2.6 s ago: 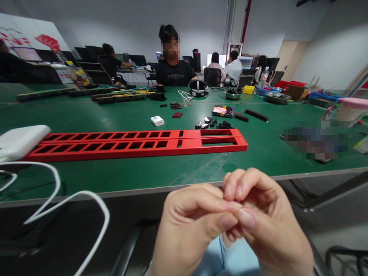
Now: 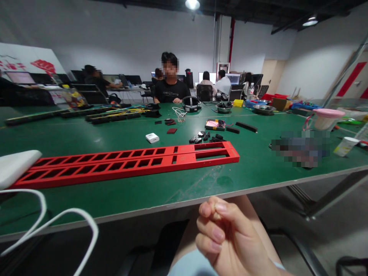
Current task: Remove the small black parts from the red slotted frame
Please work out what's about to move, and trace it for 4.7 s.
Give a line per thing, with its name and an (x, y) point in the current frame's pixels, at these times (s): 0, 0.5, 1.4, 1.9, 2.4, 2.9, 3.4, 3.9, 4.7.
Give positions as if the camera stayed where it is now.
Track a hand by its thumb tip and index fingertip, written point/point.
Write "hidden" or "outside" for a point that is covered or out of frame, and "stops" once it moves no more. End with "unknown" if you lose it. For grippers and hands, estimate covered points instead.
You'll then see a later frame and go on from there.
small metal part: hidden hidden (228, 221) (232, 217) (232, 214) (232, 218) (231, 217) (229, 216) (227, 215)
right hand: (217, 208)/(216, 215) (211, 226)/(212, 235) (244, 226)/(253, 236) (247, 221)/(256, 235) (245, 222)/(255, 236) (239, 232)/(248, 247) (240, 228)/(250, 235) (228, 232)/(232, 237) (239, 216)/(251, 234)

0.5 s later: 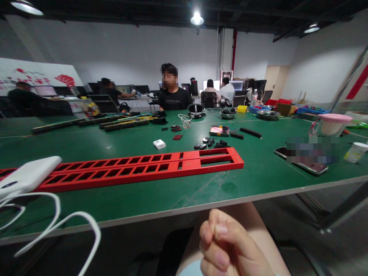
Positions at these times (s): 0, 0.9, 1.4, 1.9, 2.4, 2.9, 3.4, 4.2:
right hand: (217, 228)/(218, 237) (247, 228)/(255, 236) (250, 223)/(258, 235) (248, 224)/(257, 237) (243, 234)/(250, 246) (244, 230)/(252, 236) (233, 234)/(235, 238) (242, 219)/(253, 235)

